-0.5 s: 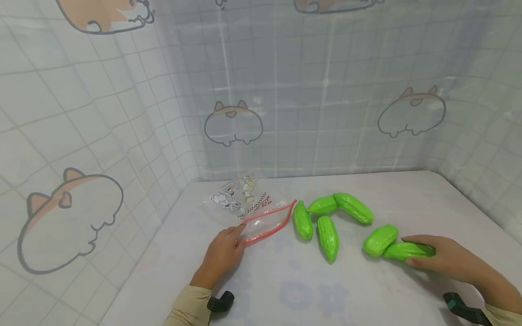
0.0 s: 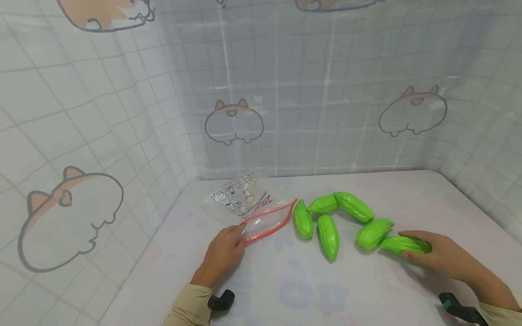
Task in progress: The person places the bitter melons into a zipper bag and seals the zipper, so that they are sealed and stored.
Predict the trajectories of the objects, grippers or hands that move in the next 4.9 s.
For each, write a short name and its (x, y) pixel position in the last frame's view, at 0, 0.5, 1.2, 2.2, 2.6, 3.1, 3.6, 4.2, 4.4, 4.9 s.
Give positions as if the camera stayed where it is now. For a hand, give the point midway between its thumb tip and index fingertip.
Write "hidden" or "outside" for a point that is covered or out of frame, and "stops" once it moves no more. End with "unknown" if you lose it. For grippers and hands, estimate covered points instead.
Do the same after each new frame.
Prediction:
long green bitter melon: (407, 245) (408, 238) (403, 230) (395, 214) (384, 207) (370, 197) (366, 193) (357, 193) (353, 196) (349, 197)
right hand: (393, 246) (396, 238) (398, 225) (391, 216) (381, 210) (368, 202) (364, 200) (355, 198) (351, 200) (346, 201)

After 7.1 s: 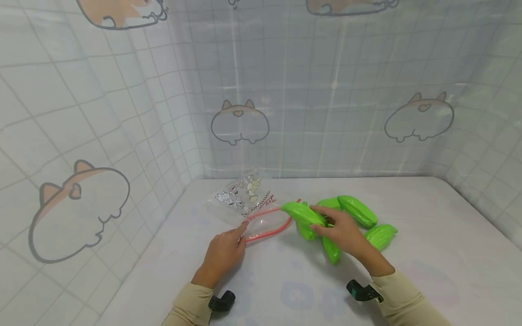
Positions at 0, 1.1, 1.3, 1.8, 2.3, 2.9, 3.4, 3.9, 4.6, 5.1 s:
long green bitter melon: (304, 216) (285, 226) (283, 227) (282, 228) (275, 227) (270, 228) (267, 227) stops
right hand: (300, 219) (283, 229) (280, 231) (277, 231) (269, 229) (263, 231) (261, 231) (259, 231) (264, 236) (262, 245)

